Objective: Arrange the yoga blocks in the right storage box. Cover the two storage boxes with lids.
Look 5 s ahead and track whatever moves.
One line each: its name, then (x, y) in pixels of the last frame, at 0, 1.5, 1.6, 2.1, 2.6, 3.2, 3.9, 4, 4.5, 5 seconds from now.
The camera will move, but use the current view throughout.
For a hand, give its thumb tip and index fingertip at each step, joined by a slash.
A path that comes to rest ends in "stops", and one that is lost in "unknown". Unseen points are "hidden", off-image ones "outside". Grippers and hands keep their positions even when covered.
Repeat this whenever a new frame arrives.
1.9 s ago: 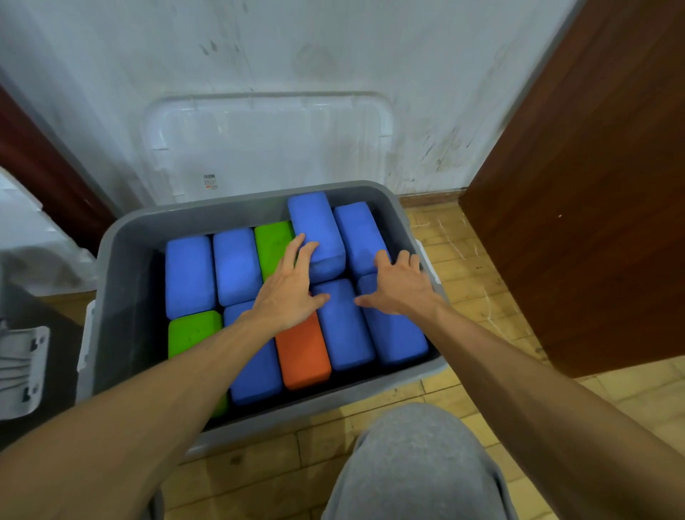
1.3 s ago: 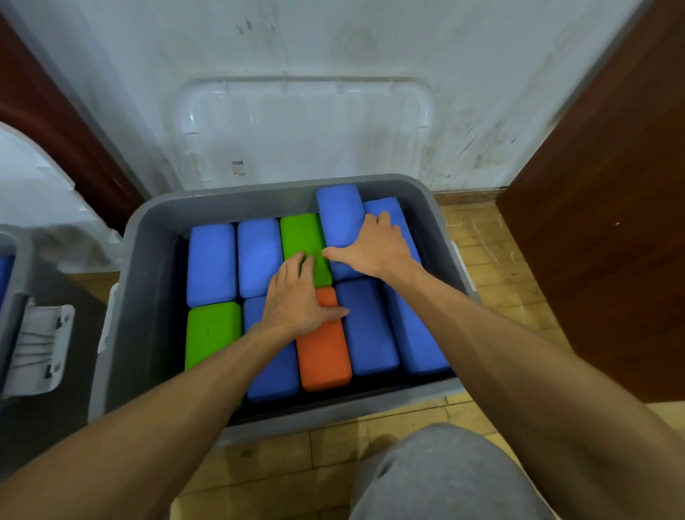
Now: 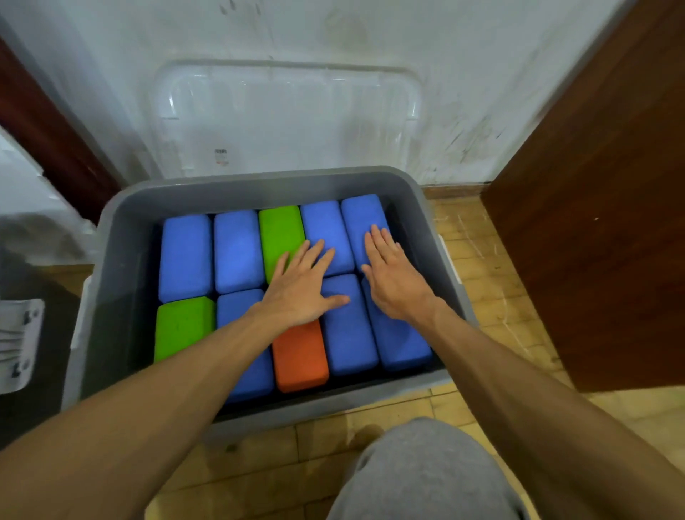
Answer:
left hand: (348, 293)/(331, 241) (221, 332)/(224, 263) (222, 330)/(226, 266) (206, 326)/(215, 290) (211, 269)/(222, 265) outside outside outside (275, 76)/(266, 61) (246, 42)/(231, 67)
right hand: (364, 265)/(369, 232) (296, 344)/(276, 265) (297, 342)/(276, 265) (297, 319)/(287, 287) (286, 263)/(288, 262) outside outside outside (309, 77)/(325, 84) (291, 48)/(314, 65)

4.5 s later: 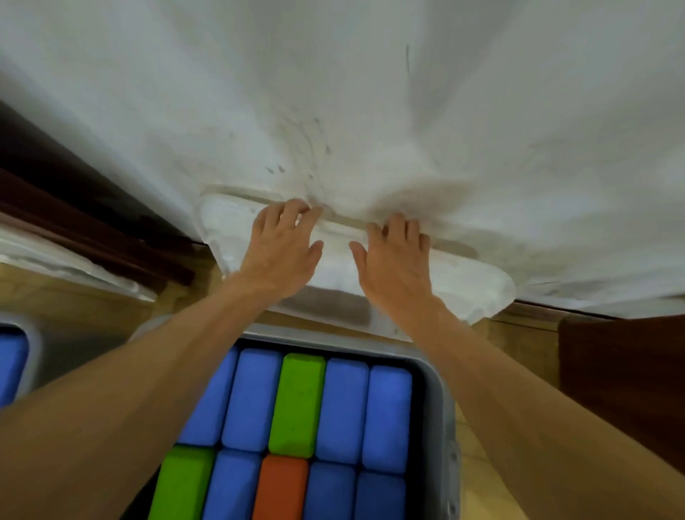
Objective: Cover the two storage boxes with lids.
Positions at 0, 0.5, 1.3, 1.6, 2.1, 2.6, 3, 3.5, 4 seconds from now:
white plastic box lid: (340, 268) (317, 289) (230, 508) outside (250, 507) (252, 513) (242, 517) (261, 502) (269, 501)
left hand: (318, 240)/(317, 208) (270, 270)/(260, 255) outside outside outside outside outside outside/(86, 476) (95, 506)/(72, 469)
right hand: (359, 246)/(381, 242) (324, 277)/(356, 276) outside outside outside outside outside outside/(147, 505) outside/(150, 500)

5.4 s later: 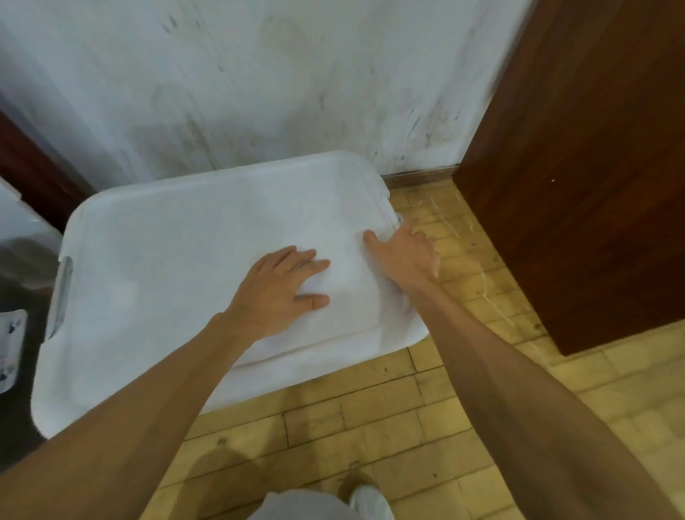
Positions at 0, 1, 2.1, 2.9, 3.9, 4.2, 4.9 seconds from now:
right hand: (369, 231)/(407, 219) (397, 233)/(399, 209) unknown

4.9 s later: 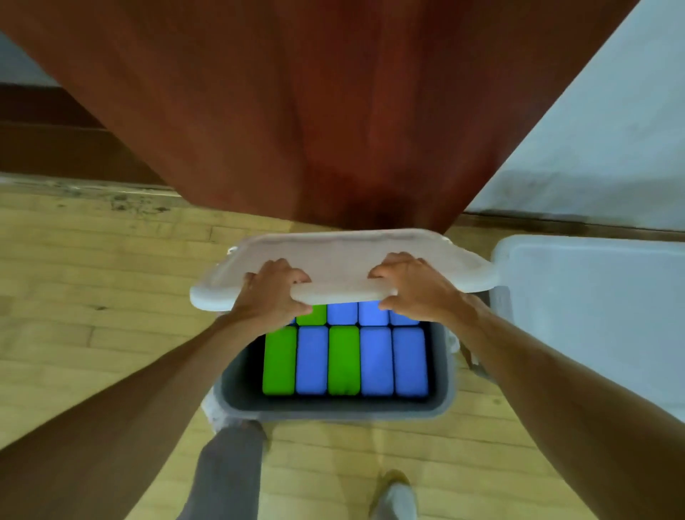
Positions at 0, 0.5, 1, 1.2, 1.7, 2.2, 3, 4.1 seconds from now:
white plastic box lid: (345, 265) (332, 331) (324, 351) (324, 354) stops
left hand: (313, 305)/(310, 281) (305, 415)/(305, 386) (301, 422)/(304, 403) (310, 396)/(306, 402) (234, 358)/(216, 339) (236, 341)/(220, 334) (239, 345)/(230, 322) (379, 387)/(382, 338)
right hand: (378, 301)/(367, 273) (365, 408)/(358, 383) (332, 412)/(337, 404) (334, 409)/(338, 394) (271, 375)/(269, 340) (268, 363)/(265, 328) (290, 357)/(285, 338) (434, 345)/(456, 334)

